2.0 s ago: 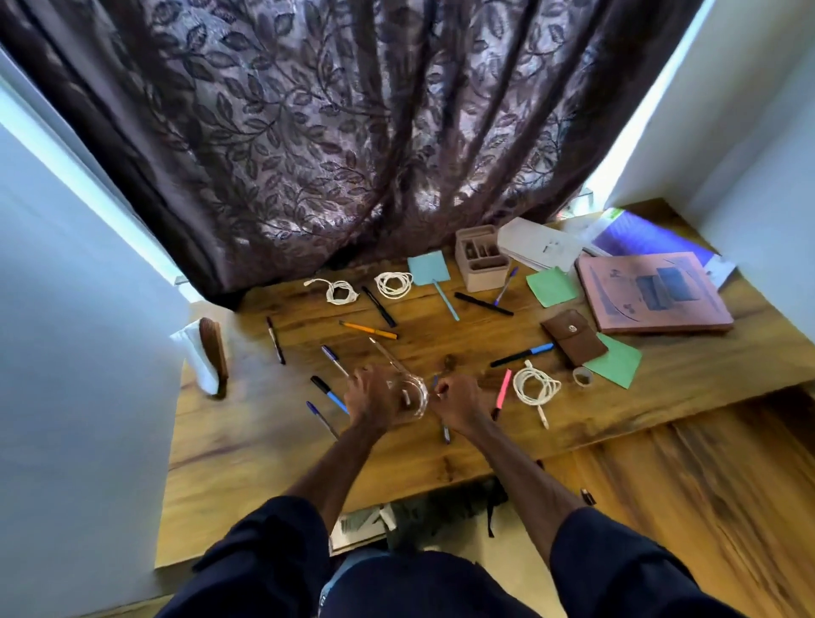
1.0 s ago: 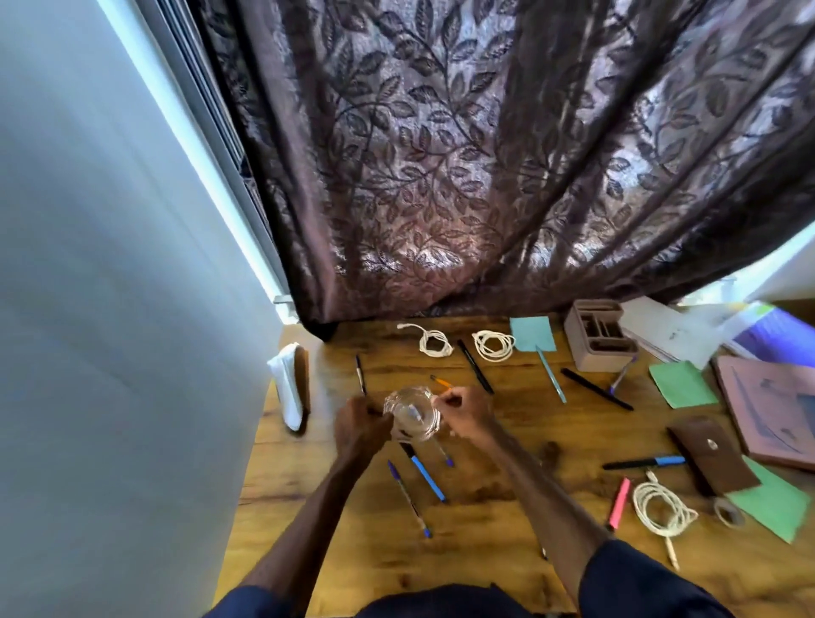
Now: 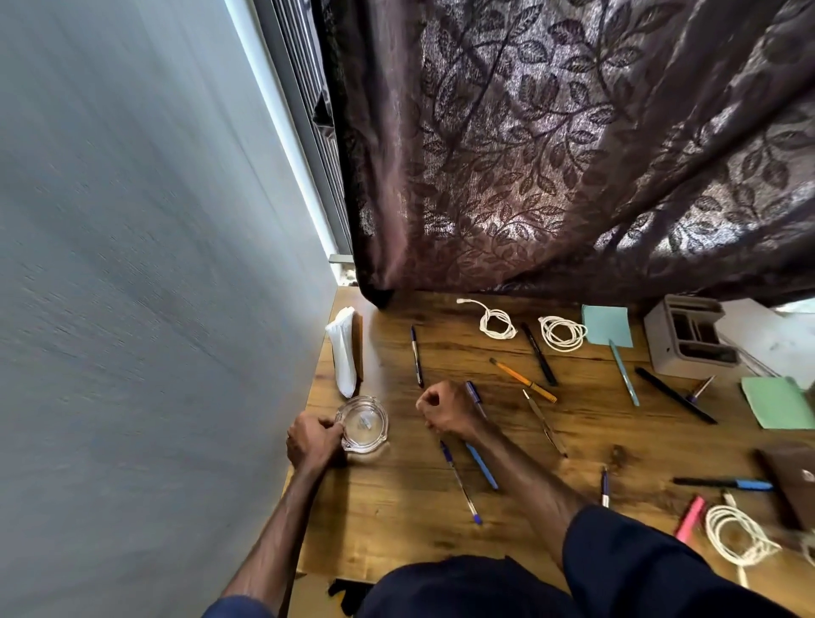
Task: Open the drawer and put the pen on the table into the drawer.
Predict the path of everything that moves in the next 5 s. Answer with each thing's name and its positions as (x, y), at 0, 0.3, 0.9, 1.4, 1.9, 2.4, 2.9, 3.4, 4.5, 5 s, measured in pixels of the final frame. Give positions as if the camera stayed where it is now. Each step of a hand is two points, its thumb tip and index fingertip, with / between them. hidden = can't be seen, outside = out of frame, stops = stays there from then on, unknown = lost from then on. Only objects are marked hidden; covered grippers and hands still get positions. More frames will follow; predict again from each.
clear glass ashtray: (360, 424) (355, 422) (354, 422) (342, 422) stops
dark patterned pen with navy cap: (605, 488) (605, 488) (605, 488) (605, 488) (605, 488) (609, 522) (581, 463) (628, 492) outside outside
clear ballpoint pen with blue cap: (475, 396) (475, 396) (475, 396) (475, 396) (475, 396) (475, 396) (475, 396) (521, 415) hidden outside
left hand: (345, 428)/(342, 428) (338, 424)/(335, 423) (347, 427)/(335, 407) (486, 447)/(487, 432) (496, 490)/(496, 480) (499, 503)/(504, 496) (492, 447)/(492, 448) (524, 419)/(517, 433) unknown
right hand: (422, 405)/(422, 414) (424, 409)/(423, 415) (467, 413)/(462, 419) (556, 484)/(553, 483) (617, 505)/(618, 528) (611, 513)/(622, 528) (580, 453)/(583, 457) (628, 474)/(632, 479) outside outside

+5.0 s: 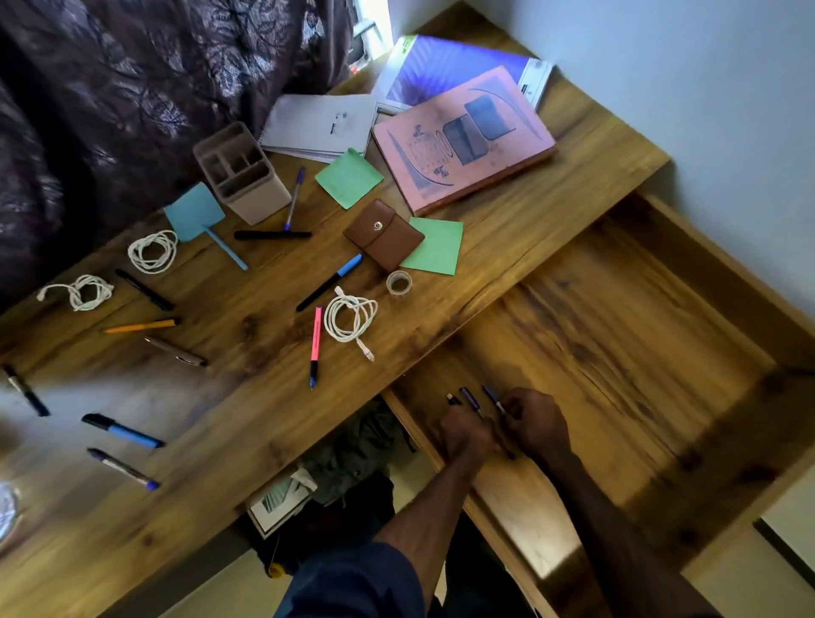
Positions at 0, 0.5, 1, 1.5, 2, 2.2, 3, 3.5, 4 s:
clear ballpoint pen with blue cap: (122, 468) (122, 468) (122, 468) (122, 468) (122, 468) (122, 468) (102, 449) (116, 363) (312, 375)
blue pen with black cap: (124, 431) (124, 431) (124, 431) (124, 431) (124, 431) (124, 431) (90, 419) (153, 376) (341, 363)
left hand: (491, 425)/(476, 429) (496, 419)/(478, 423) (494, 412)/(480, 417) (425, 384)/(423, 388) (243, 355)/(240, 365) (164, 389)/(167, 396) (107, 441)/(112, 467) (133, 363)/(149, 363) (317, 363)/(321, 365)
right hand: (506, 417)/(499, 411) (500, 415)/(496, 408) (498, 406)/(502, 400) (432, 391)/(432, 382) (268, 364)/(254, 356) (191, 383)/(188, 381) (123, 437)/(126, 426) (178, 392)/(188, 377) (349, 363)/(357, 360)

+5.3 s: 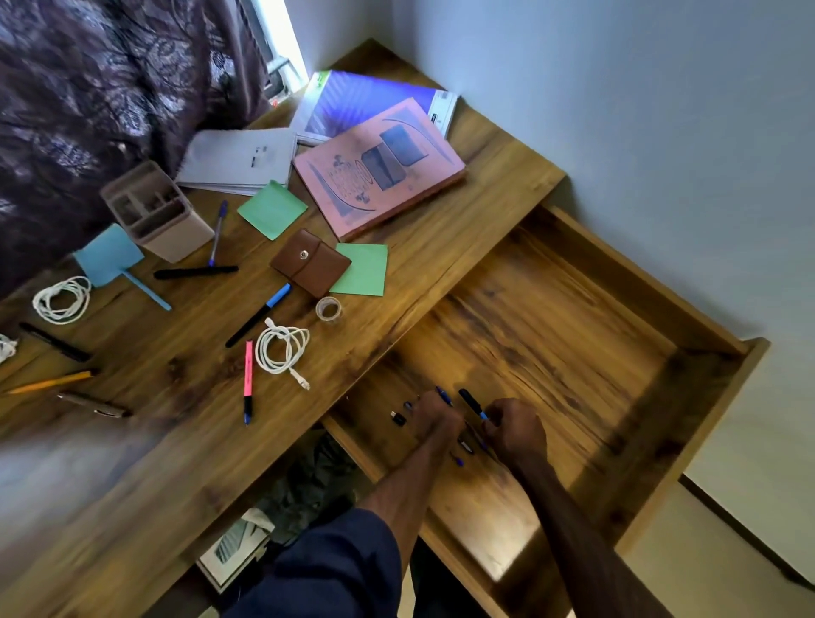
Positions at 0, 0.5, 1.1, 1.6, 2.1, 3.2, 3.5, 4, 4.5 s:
clear ballpoint pen with blue cap: hidden hidden (450, 411) (435, 411) (417, 411) stops
blue pen with black cap: (481, 413) (467, 404) (467, 404) (457, 414) (445, 425) stops
brown pen with silver tip: (93, 404) (93, 404) (93, 404) (93, 404) (93, 404) (48, 403) (17, 422) (49, 402) (175, 370)
orange pen: (52, 381) (52, 381) (52, 381) (52, 381) (52, 381) (52, 381) (52, 381) (71, 363) (213, 327)
right hand: (486, 423)/(485, 422) (473, 414)/(474, 414) (464, 410)/(475, 402) (407, 369)/(412, 357) (195, 373)/(201, 360) (24, 421)/(37, 418) (54, 385)/(64, 372) (58, 367)/(60, 357) (186, 314)/(185, 325)

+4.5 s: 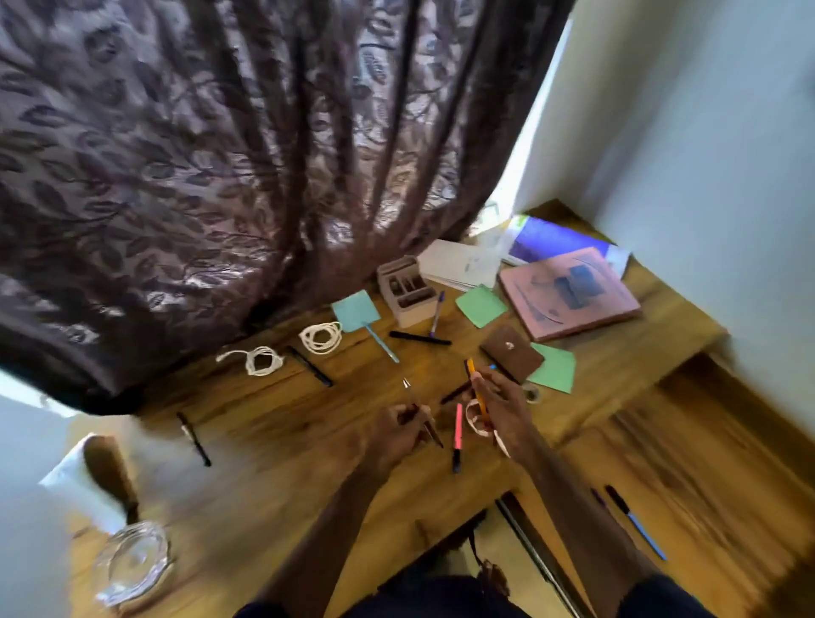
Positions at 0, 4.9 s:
left hand: (429, 412)/(429, 424) (595, 448)/(563, 449)
right hand: (474, 375)/(468, 383) (571, 422)/(572, 415)

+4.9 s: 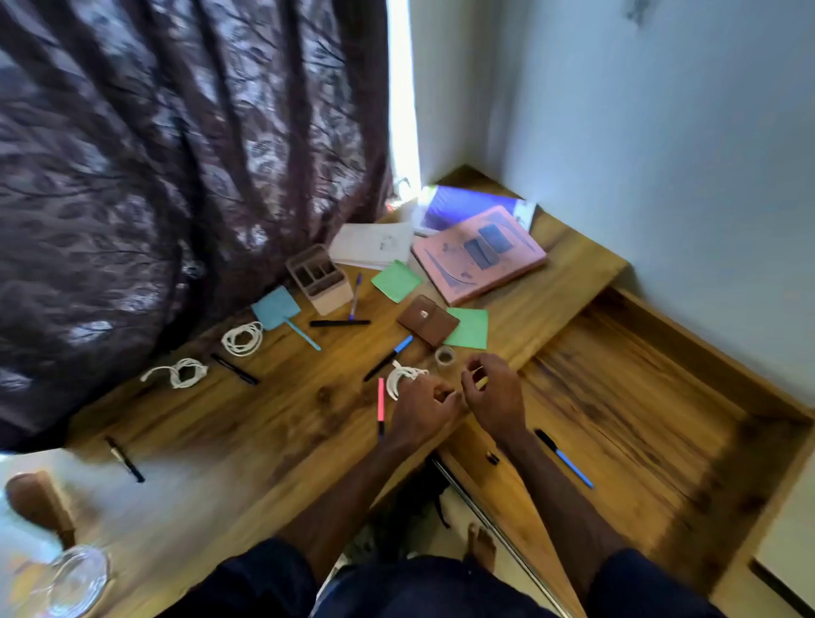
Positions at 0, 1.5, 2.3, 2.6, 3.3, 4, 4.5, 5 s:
light teal pen: (302, 334) (305, 346) (544, 431) (570, 466) (563, 478) (604, 474) (603, 504) (601, 512)
black pen with bright blue cap: (388, 358) (362, 339) (608, 448) (622, 496) (605, 523) stops
left hand: (456, 391)/(444, 399) (314, 344)/(309, 354) (549, 433)/(544, 438) (577, 471)/(575, 480) (579, 479)/(574, 479) (611, 485)/(603, 478) (570, 489)/(572, 490) (562, 495)/(564, 497)
right hand: (465, 374)/(466, 367) (367, 342)/(372, 349) (603, 448)/(603, 442) (632, 514)/(627, 507) (623, 531)/(622, 521) (615, 472)/(614, 470) (638, 520)/(629, 514) (630, 527)/(629, 521)

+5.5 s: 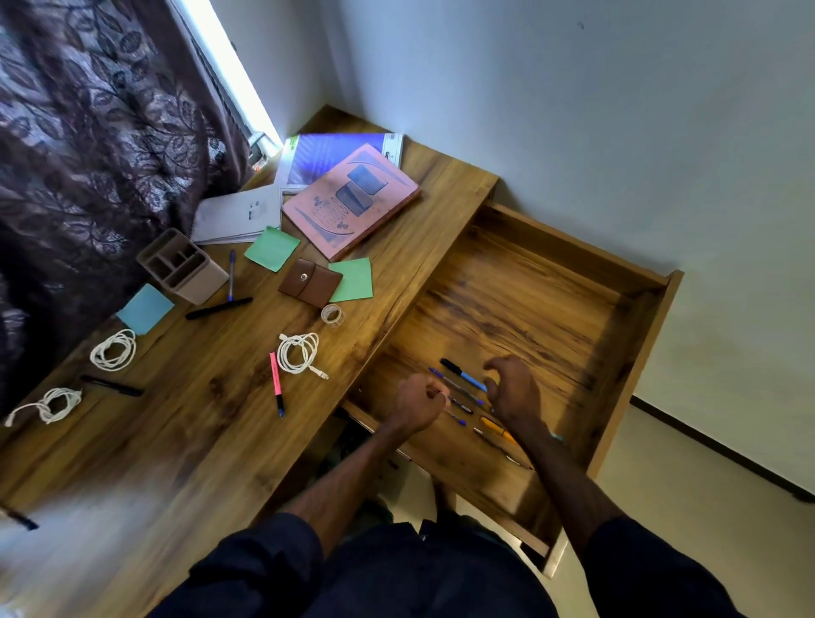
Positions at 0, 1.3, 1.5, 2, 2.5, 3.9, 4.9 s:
pink pen with dark tip: (276, 384) (206, 376) (189, 365) (197, 359) (254, 345) (498, 356) (479, 351)
black pen: (112, 386) (112, 386) (108, 384) (136, 387) (201, 366) (478, 367) (474, 365)
coiled white cable: (113, 350) (113, 350) (113, 350) (142, 339) stops
left hand: (446, 396)/(447, 394) (126, 402)/(127, 410) (102, 379)/(95, 396) (133, 405)/(125, 404) (165, 346)/(174, 354) (465, 346)/(457, 345) (459, 342)/(451, 344)
right hand: (486, 382)/(486, 368) (197, 385)/(203, 371) (180, 370)/(172, 358) (193, 373)/(178, 355) (240, 346)/(242, 348) (494, 354)/(497, 353) (482, 352)/(480, 348)

